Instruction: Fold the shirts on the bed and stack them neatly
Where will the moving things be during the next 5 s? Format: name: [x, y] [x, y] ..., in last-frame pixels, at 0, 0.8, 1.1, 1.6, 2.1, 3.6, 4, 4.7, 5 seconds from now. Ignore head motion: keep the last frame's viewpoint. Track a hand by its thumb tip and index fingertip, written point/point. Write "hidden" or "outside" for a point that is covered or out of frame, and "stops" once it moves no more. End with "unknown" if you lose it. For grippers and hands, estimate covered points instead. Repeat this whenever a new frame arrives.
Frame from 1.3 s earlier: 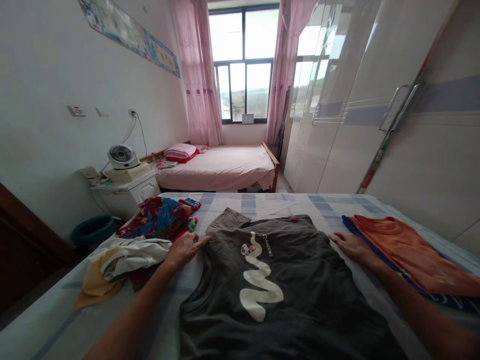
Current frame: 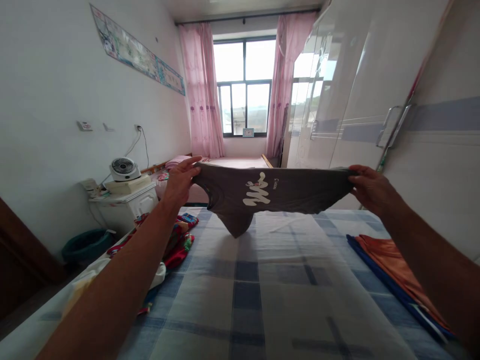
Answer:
dark gray T-shirt with white print: [266, 192] [270, 250] [271, 258] [268, 256] [268, 262] [274, 271] [272, 272] [265, 273] [275, 271]
left hand: [202, 170]/[202, 158] [205, 271]/[210, 257] [208, 276]/[213, 261] [227, 299]/[236, 275] [213, 232]/[213, 231] [214, 241]/[218, 241] [211, 242]/[211, 243] [208, 250]/[210, 245] [210, 244]/[208, 239]
right hand: [347, 178]/[352, 168] [346, 265]/[338, 254] [345, 269]/[337, 258] [315, 283]/[306, 262] [314, 234]/[310, 228] [336, 245]/[328, 242] [320, 236]/[321, 238] [304, 250]/[302, 238] [224, 322]/[214, 287]

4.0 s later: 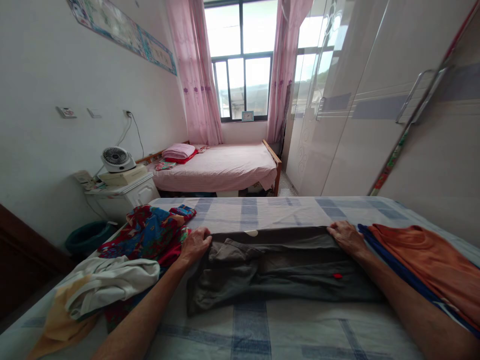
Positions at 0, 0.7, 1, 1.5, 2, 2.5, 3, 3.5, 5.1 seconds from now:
dark gray T-shirt with white print: [276, 266] [270, 268] [280, 265] [283, 263] [301, 254] [321, 263] [332, 264] [356, 274] [375, 239]
left hand: [210, 236]/[210, 237] [206, 247]/[208, 239] [208, 240]/[207, 234] [212, 236]/[208, 242] [265, 199]/[269, 200] [285, 228]/[280, 222] [302, 247]/[296, 235] [323, 276]/[330, 252] [216, 266]/[220, 257]
right hand: [329, 227]/[330, 229] [312, 243]/[309, 230] [224, 329]/[212, 290] [216, 288]/[210, 281] [304, 235]/[288, 229] [392, 317]/[373, 302] [322, 284]/[307, 288] [402, 292]/[386, 275] unknown

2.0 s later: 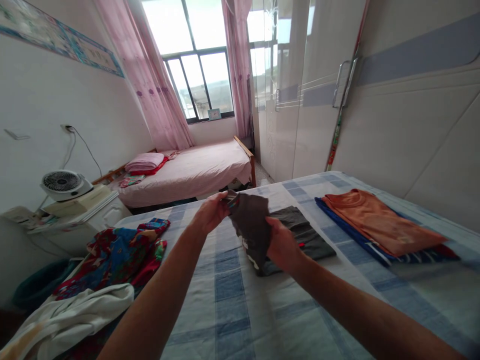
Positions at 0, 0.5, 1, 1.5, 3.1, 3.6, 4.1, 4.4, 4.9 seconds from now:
dark gray T-shirt with white print: [269, 235] [290, 237] [294, 236] [310, 240] [363, 216] stops
white T-shirt with yellow and green sleeves: [64, 322] [64, 322] [64, 322] [64, 322] [64, 322] [64, 322] [31, 356] [50, 272] [232, 237]
left hand: [228, 194]/[232, 194] [254, 216]/[251, 212] [267, 228]/[263, 219] [278, 248]/[283, 227] [195, 268]/[198, 258] [157, 266]/[158, 260] [103, 287]/[102, 291] [7, 244]/[36, 248] [153, 224]/[169, 226]
right hand: [263, 218]/[251, 216] [334, 263]/[325, 257] [282, 255]/[274, 262] [333, 242]/[324, 233] unknown

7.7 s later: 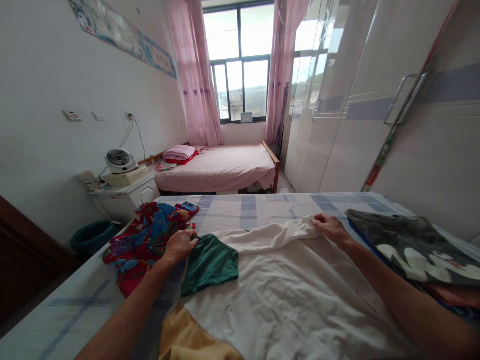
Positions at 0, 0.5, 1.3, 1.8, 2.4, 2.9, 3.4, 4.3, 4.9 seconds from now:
white T-shirt with yellow and green sleeves: [277, 295] [279, 296] [278, 260] [275, 261] [272, 261] stops
left hand: [198, 239]/[198, 237] [192, 242]/[192, 243] [208, 209]/[208, 206] [214, 240]/[217, 242] [234, 218]/[235, 213] [227, 225]/[223, 215] [216, 237]/[220, 235] [214, 244]/[221, 234] [182, 302]/[208, 293]
right hand: [316, 221]/[314, 223] [311, 226]/[314, 228] [324, 202]/[326, 199] [331, 225]/[325, 222] [272, 216]/[269, 207] [313, 216]/[321, 209] [283, 235]/[275, 229] [243, 248]/[239, 235] [355, 290]/[334, 275]

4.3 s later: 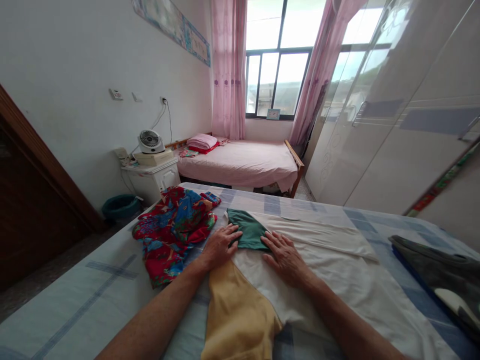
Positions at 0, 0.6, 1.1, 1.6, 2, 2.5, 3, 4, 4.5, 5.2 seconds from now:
white T-shirt with yellow and green sleeves: [300, 275] [300, 275] [296, 273] [298, 271] [297, 242] [293, 244] [289, 241] [298, 242] [297, 242] [301, 245]
left hand: [235, 242]/[243, 233] [202, 295]/[229, 293] [216, 328]/[229, 330] [221, 290]/[225, 293] [238, 207]/[233, 213] [231, 232]/[233, 225] [236, 221]/[239, 219] [239, 216]/[233, 218] [236, 221]/[238, 221] [231, 226]/[232, 226]
right hand: [266, 253]/[262, 238] [401, 336]/[372, 309] [438, 352]/[423, 345] [440, 323]/[429, 315] [374, 235]/[373, 238] [378, 255]/[373, 243] [350, 255]/[348, 243] [266, 221]/[268, 225] [270, 224]/[267, 225] [268, 230]/[268, 229]

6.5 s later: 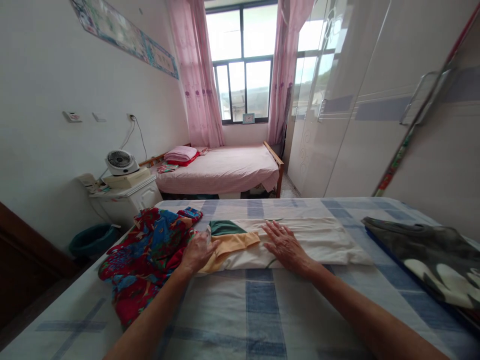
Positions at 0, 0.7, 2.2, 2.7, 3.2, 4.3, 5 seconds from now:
white T-shirt with yellow and green sleeves: [279, 244] [285, 247] [315, 234] [315, 242] [326, 240] [334, 241] [411, 284]
left hand: [217, 240]/[210, 241] [216, 240]/[211, 245] [320, 207]/[315, 202] [304, 251]/[299, 232] [311, 253]/[306, 235] [321, 232]/[310, 217] [355, 287]/[364, 268]
right hand: [265, 244]/[262, 228] [367, 257]/[368, 259] [348, 220]/[321, 225] [338, 231]/[331, 212] [315, 242]/[307, 227] [341, 271]/[318, 276] [473, 301]/[448, 287]

